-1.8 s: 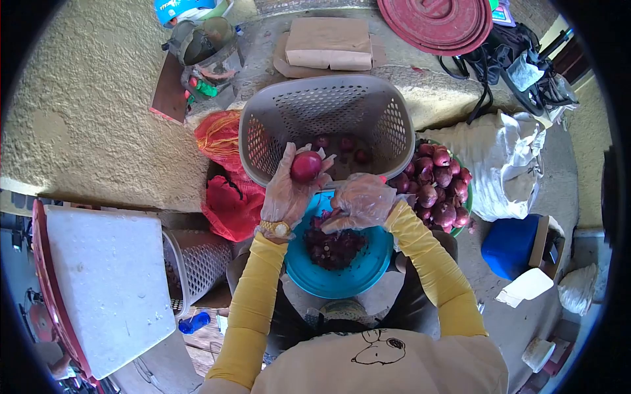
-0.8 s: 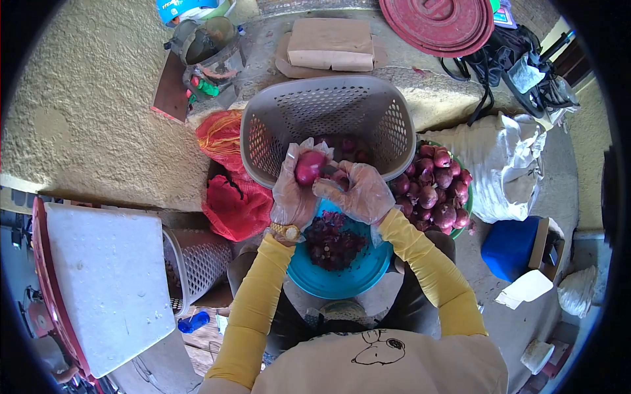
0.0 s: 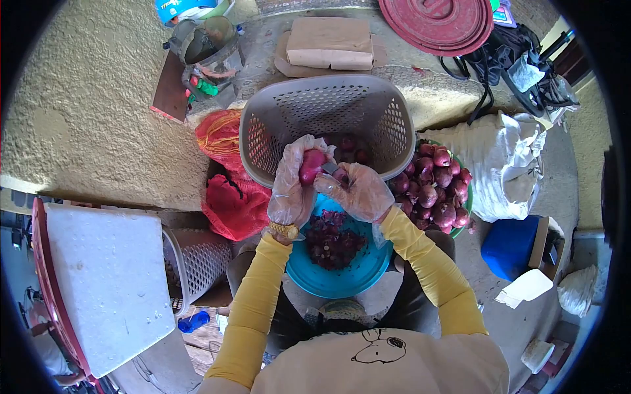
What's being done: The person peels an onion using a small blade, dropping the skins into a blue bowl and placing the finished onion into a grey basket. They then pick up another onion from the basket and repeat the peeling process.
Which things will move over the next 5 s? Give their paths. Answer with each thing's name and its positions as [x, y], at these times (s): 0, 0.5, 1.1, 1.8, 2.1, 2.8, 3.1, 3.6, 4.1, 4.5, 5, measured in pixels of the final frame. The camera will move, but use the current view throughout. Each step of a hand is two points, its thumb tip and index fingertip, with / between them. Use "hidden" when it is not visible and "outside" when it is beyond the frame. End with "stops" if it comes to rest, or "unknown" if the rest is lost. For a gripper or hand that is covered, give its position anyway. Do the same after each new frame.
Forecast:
red onion: [313, 165] [315, 167] [317, 167] [306, 165] [313, 165] [297, 170] [297, 170] [315, 167] [317, 167] [319, 178] [320, 179]
small knife with pink handle: [337, 173] [338, 174] [341, 176] [339, 175] [339, 174] [337, 187] [335, 193] [338, 176] [340, 174] [344, 183] [342, 186]
left hand: [291, 152]/[313, 141] [295, 152]/[316, 141] [294, 152]/[319, 143] [279, 148]/[302, 140] [290, 147]/[313, 141] [276, 143]/[293, 150] [271, 145]/[291, 147] [293, 149]/[318, 144] [295, 151]/[321, 143] [307, 150]/[330, 161] [311, 151]/[330, 162]
right hand: [315, 187]/[331, 181] [317, 183]/[338, 188] [318, 190]/[338, 181] [316, 192]/[340, 172] [316, 192]/[346, 179] [316, 207]/[343, 180] [313, 211]/[340, 186] [314, 199]/[344, 182] [317, 196]/[349, 182] [325, 206]/[354, 174] [324, 207]/[349, 175]

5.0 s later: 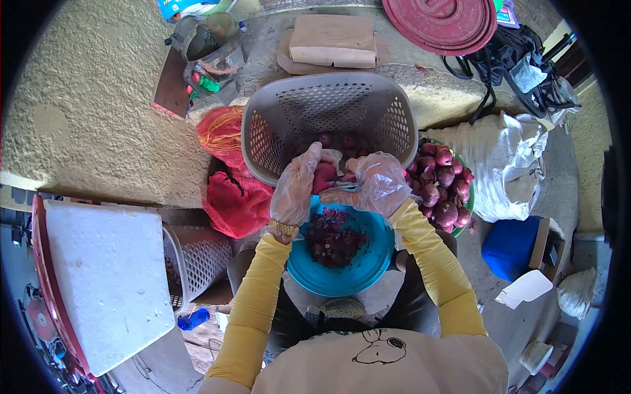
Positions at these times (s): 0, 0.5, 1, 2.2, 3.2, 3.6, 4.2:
small knife with pink handle: [345, 184] [346, 184] [345, 188] [345, 185] [343, 197] [345, 185] [344, 185]
left hand: [314, 148]/[334, 160] [311, 146]/[336, 161] [316, 148]/[337, 169] [311, 148]/[336, 167] [321, 162]/[326, 150] [310, 148]/[331, 165] [308, 150]/[330, 168]
right hand: [327, 205]/[352, 172] [328, 204]/[353, 174] [327, 204]/[349, 179] [325, 205]/[354, 175] [326, 217]/[345, 191] [326, 203]/[353, 176] [323, 199]/[352, 178]

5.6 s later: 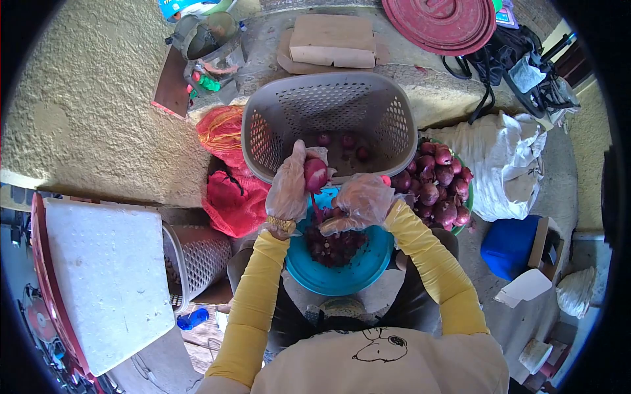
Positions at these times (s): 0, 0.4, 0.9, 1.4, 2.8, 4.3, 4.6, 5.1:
red onion: [314, 174] [301, 170] [300, 162] [320, 172] [325, 174] [327, 174] [329, 174] [321, 172]
small knife with pink handle: [343, 208] [339, 221] [340, 225] [352, 183] [348, 190] [351, 181] [350, 182] [347, 190]
left hand: [295, 143]/[321, 157] [273, 145]/[305, 147] [278, 141]/[305, 144] [309, 145]/[332, 158] [311, 189]/[321, 151] [325, 185]/[327, 145] [326, 188]/[323, 143] [325, 174]/[318, 141]
right hand: [329, 235]/[345, 211] [330, 252]/[341, 223] [327, 252]/[341, 229] [336, 201]/[356, 174] [335, 206]/[354, 184] [333, 200]/[359, 175] [331, 195]/[355, 176] [335, 217]/[348, 191]

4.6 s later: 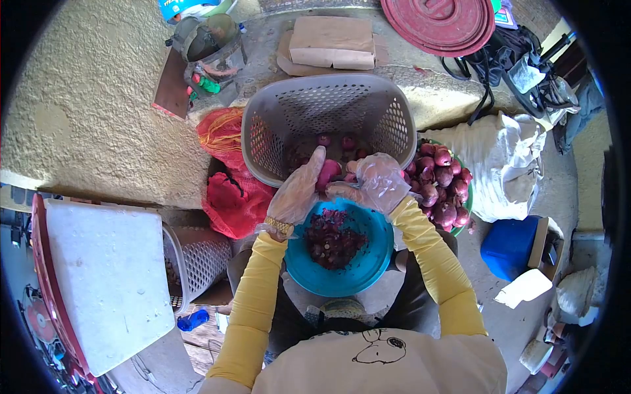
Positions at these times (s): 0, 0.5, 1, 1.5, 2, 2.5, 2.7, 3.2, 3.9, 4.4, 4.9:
small knife with pink handle: [350, 183] [347, 191] [344, 188] [348, 202] [350, 188] [350, 186] [349, 191] [352, 184] [349, 194] [353, 174] [354, 172]
left hand: [326, 190]/[323, 145] [324, 175]/[317, 143] [314, 177]/[312, 140] [302, 151]/[322, 164] [312, 152]/[331, 172] [313, 165]/[326, 176] [315, 160]/[332, 174] [312, 150]/[336, 171] [327, 174]/[332, 149] [325, 174]/[329, 143] [328, 163]/[335, 158]
right hand: [330, 197]/[354, 178] [334, 218]/[348, 192] [334, 207]/[346, 190] [336, 233]/[351, 204] [335, 215]/[354, 184] [336, 204]/[355, 178] [336, 206]/[349, 182] [336, 200]/[361, 177] [332, 210]/[350, 185] [334, 203]/[360, 176] [335, 195]/[357, 168]

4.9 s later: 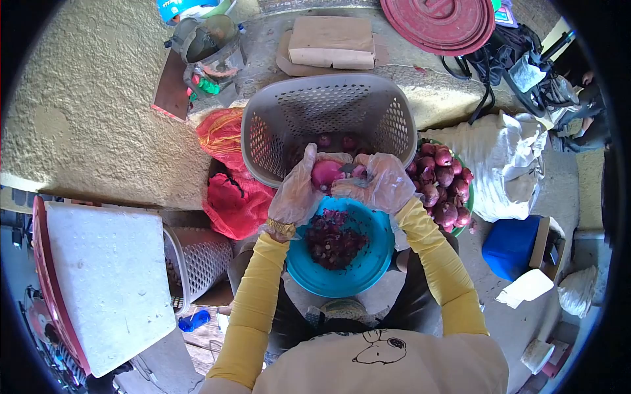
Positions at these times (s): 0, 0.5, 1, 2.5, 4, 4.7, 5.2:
red onion: [327, 174] [326, 171] [305, 165] [290, 179] [320, 174] [317, 174] [314, 186]
small knife with pink handle: [354, 173] [354, 184] [339, 185] [330, 241] [349, 174] [345, 174] [344, 174]
left hand: [328, 164]/[335, 159] [306, 148]/[339, 156] [277, 142]/[316, 147] [268, 161]/[295, 156] [298, 150]/[330, 152] [316, 161]/[325, 154] [302, 162]/[322, 159]
right hand: [335, 196]/[357, 169] [332, 199]/[345, 176] [336, 188]/[352, 189] [337, 246]/[345, 242] [329, 198]/[353, 168] [325, 198]/[346, 172] [323, 210]/[348, 174]

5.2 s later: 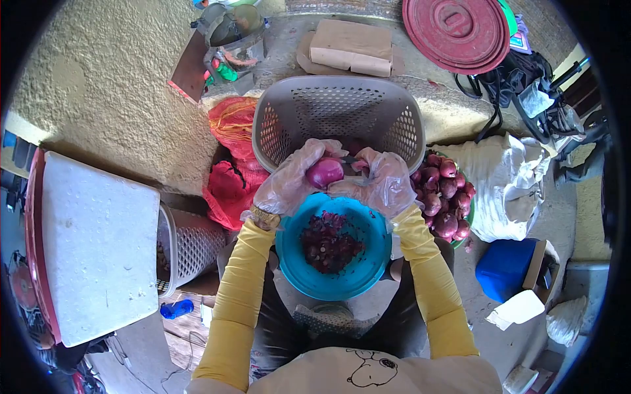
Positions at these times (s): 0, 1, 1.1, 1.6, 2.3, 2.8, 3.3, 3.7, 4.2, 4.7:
red onion: [324, 172] [320, 177] [321, 177] [323, 180] [323, 181] [322, 179] [323, 179] [312, 172] [306, 170] [304, 165]
small knife with pink handle: [355, 164] [350, 185] [350, 187] [350, 184] [351, 184] [350, 187] [348, 194] [344, 182] [347, 204] hidden
left hand: [316, 146]/[335, 147] [317, 170]/[326, 149] [315, 160]/[324, 165] [314, 159]/[325, 176] [319, 152]/[335, 171] [321, 172]/[330, 145] [317, 176]/[325, 158] [306, 142]/[326, 166] [296, 139]/[317, 161] [285, 131]/[320, 151]
right hand: [331, 197]/[359, 165] [329, 203]/[357, 178] [329, 206]/[356, 181] [328, 204]/[357, 178] [328, 204]/[361, 180] [330, 205]/[358, 180] [330, 208]/[356, 186] [333, 207]/[351, 195] [331, 216]/[350, 207] [342, 278]/[350, 272]

